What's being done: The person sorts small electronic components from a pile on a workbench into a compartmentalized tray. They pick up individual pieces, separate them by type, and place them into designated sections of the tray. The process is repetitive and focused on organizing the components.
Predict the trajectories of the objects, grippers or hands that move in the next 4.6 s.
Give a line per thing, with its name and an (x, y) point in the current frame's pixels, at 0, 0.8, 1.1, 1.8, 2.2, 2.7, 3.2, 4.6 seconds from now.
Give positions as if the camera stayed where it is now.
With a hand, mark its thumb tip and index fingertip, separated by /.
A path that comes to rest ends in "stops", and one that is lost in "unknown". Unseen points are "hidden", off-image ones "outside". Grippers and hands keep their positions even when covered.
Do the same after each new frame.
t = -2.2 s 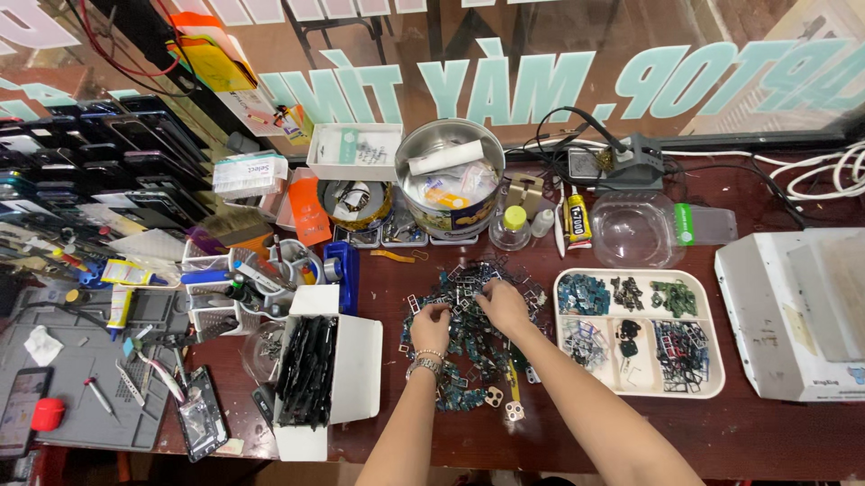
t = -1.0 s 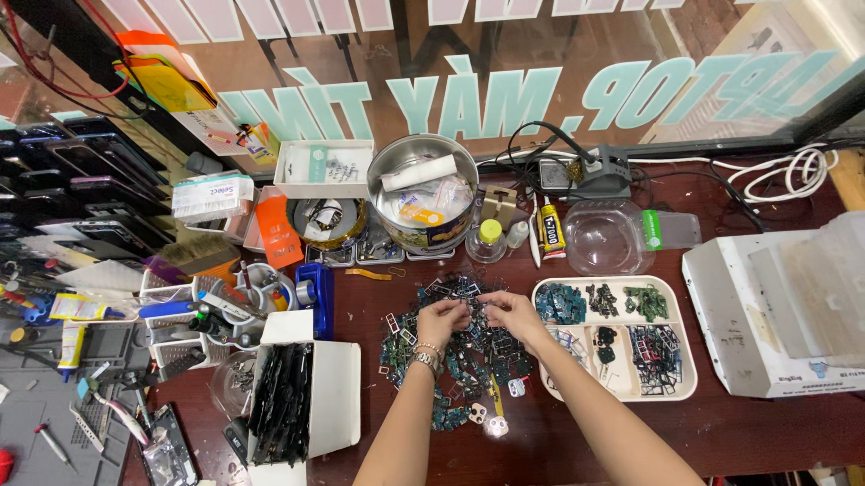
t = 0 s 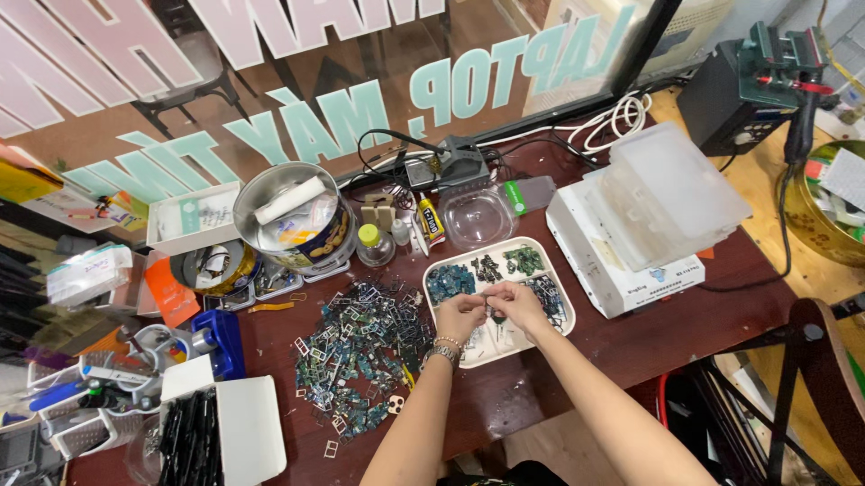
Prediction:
small black component: (485, 300) (505, 303) (457, 305) hidden hidden hidden hidden hidden
small metal SIM tray: hidden hidden hidden hidden hidden hidden (335, 341) (432, 309)
left hand: (484, 308)/(484, 302) (504, 309)/(507, 306) (451, 310)/(457, 307) (338, 341)/(338, 340) (291, 356)/(291, 353) (311, 362)/(299, 361) (324, 338)/(327, 338) (419, 316)/(424, 317)
right hand: (490, 300)/(486, 296) (512, 301)/(509, 297) (462, 305)/(460, 303) (392, 335)/(388, 326) (339, 341)/(333, 326) (343, 340)/(340, 331) (339, 334)/(343, 333) (443, 318)/(439, 309)

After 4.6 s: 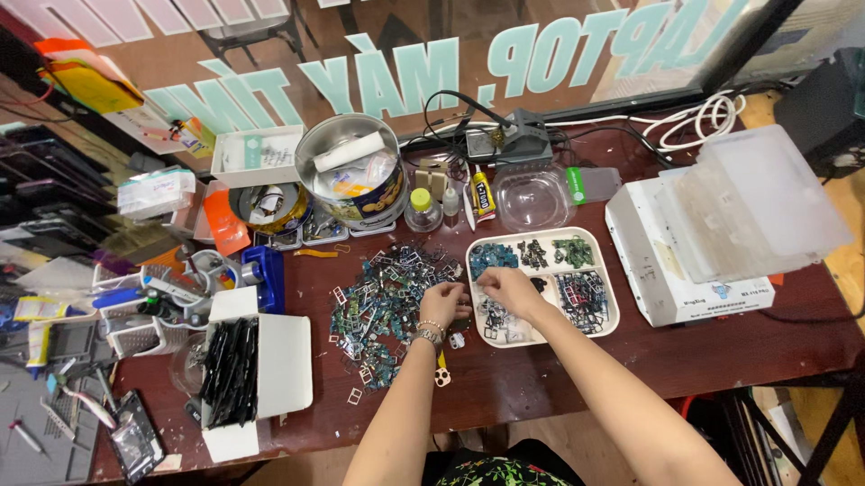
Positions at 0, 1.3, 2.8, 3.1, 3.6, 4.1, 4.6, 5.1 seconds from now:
small green circuit board: hidden hidden (457, 265) (474, 269) (495, 271) (502, 273) (572, 251) (587, 241)
left hand: (460, 286)/(464, 288) (382, 302)/(383, 291) (426, 264)/(442, 261) (460, 266)/(468, 264) (490, 270)/(491, 267) (483, 269)/(472, 256) (546, 265)/(548, 255) (566, 273)/(574, 254)
right hand: (486, 293)/(482, 283) (413, 286)/(414, 276) (465, 266)/(460, 258) (479, 268)/(477, 258) (499, 269)/(497, 264) (507, 277)/(505, 270) (575, 258)/(578, 250) (600, 251)/(592, 240)

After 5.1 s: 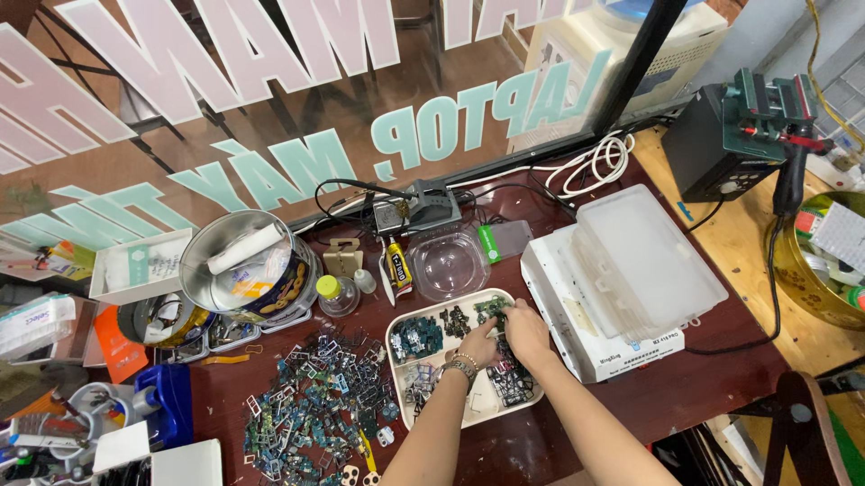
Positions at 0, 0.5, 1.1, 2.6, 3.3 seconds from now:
small dark flex connector: hidden hidden hidden (267, 399) (313, 388)
left hand: (490, 342)/(496, 318) (434, 333)/(439, 321) (291, 398)/(299, 389) (257, 409)/(258, 409) (307, 386)/(311, 381)
right hand: (511, 321)/(503, 310) (439, 332)/(438, 321) (348, 385)/(347, 372) (285, 406)/(282, 391) (316, 381)/(317, 380)

